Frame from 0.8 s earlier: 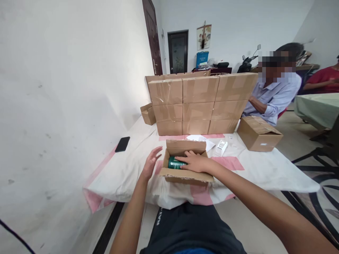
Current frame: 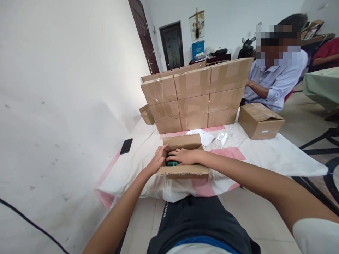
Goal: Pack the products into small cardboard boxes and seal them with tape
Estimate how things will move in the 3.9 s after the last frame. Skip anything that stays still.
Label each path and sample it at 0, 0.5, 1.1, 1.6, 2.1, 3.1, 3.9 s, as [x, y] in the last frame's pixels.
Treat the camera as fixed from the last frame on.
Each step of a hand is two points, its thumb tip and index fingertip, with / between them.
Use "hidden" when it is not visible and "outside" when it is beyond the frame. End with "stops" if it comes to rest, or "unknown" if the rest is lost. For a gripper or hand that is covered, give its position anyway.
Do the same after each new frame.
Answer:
green bottle: [174, 163] [176, 163] [179, 162] [175, 163] [183, 160] [183, 160] hidden
left hand: [164, 157]/[168, 146] [166, 159]/[169, 162] [166, 156]/[168, 159] [163, 155]/[166, 156] [163, 156]/[167, 156] [166, 159]/[169, 157] [169, 158]/[166, 148]
right hand: [176, 167]/[166, 162] [174, 166]/[172, 165] [181, 169]/[177, 157] [176, 166]/[172, 160] [192, 158]/[198, 159] [200, 160]/[205, 162] [211, 151]/[211, 138]

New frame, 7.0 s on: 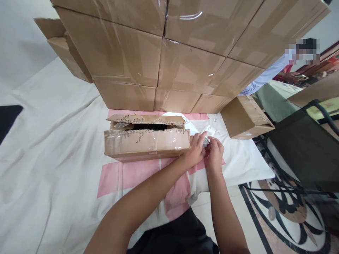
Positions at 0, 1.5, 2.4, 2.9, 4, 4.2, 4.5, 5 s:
left hand: [202, 150]/[207, 133] [203, 148]/[204, 132] [209, 145]/[210, 137] [211, 147]/[213, 137] [210, 155]/[216, 143] [208, 154]/[215, 145] [201, 146]/[205, 140] [201, 148]/[203, 139]

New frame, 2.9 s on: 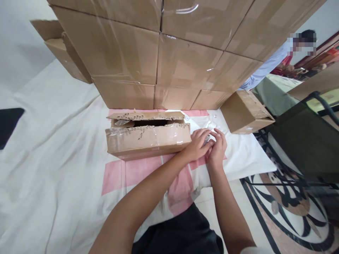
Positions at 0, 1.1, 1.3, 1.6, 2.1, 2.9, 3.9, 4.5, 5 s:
left hand: [212, 141]/[214, 132] [211, 149]/[217, 137] [210, 149]/[216, 140] [202, 141]/[206, 135] [202, 144]/[204, 134] [205, 142]/[204, 134] [207, 147]/[214, 135] [208, 147]/[213, 134] [205, 145]/[213, 136]

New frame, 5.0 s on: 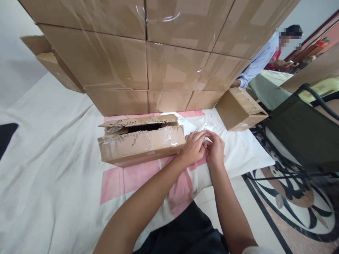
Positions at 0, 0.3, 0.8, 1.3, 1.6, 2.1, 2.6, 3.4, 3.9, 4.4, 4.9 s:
left hand: [202, 145]/[209, 136] [197, 142]/[202, 138] [198, 142]/[201, 140] [198, 141]/[199, 140] [198, 141]/[198, 138] [201, 142]/[201, 135] [200, 142]/[202, 135] [200, 143]/[201, 133] stops
right hand: [211, 134]/[207, 131] [209, 133]/[205, 133] [203, 135]/[203, 132] [202, 137]/[201, 134] [203, 138]/[203, 136] [205, 138]/[206, 137] [205, 141]/[203, 140] [206, 144]/[205, 143] [205, 145]/[204, 145] stops

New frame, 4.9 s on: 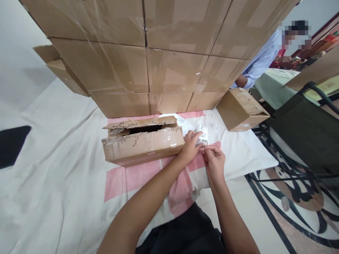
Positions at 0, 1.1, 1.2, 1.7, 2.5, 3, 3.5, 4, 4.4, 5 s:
strip of clear tape: hidden hidden hidden hidden hidden hidden hidden [202, 151] [207, 151] [212, 155]
left hand: [201, 143]/[203, 134] [200, 144]/[203, 134] [200, 144]/[203, 135] [199, 144]/[202, 138] [205, 143]/[203, 138] [204, 145]/[203, 138] [202, 146]/[203, 138] [201, 146]/[203, 138] [207, 138]/[209, 139] [208, 152]/[207, 157]
right hand: [205, 146]/[205, 147] [204, 147]/[204, 148] [204, 148]/[204, 148] [204, 148]/[203, 148] [203, 148]/[211, 154] [203, 149]/[210, 154] [200, 150]/[208, 154] [198, 153]/[203, 158] [209, 154]/[214, 158] [208, 156]/[213, 160]

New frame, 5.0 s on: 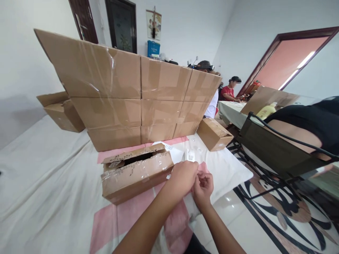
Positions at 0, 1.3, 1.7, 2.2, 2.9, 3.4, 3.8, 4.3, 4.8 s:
small cardboard box with torn flap edges: [137, 174] [142, 162] [147, 159] [148, 160] [148, 160] [149, 160] [149, 158] [149, 157] [139, 158]
strip of clear tape: [198, 174] [140, 157] [145, 159] [146, 160] [145, 159] [145, 159] [142, 161] [142, 161] hidden
crumpled white tape scrap: hidden hidden hidden hidden hidden hidden hidden [123, 162] [166, 167]
left hand: [194, 171]/[194, 176] [132, 153]/[132, 159] [144, 156]/[140, 163] [146, 159]/[144, 162] [144, 155]/[144, 147] [143, 153]/[143, 154] [127, 128]/[130, 133] [96, 123]/[111, 132] [153, 128]/[166, 138]
right hand: [195, 175]/[200, 179] [165, 156]/[156, 151] [165, 157]/[157, 153] [165, 157]/[157, 153] [165, 158]/[157, 153] [167, 157]/[159, 149] [168, 157]/[162, 145] [166, 160]/[164, 151] [164, 167]/[165, 166]

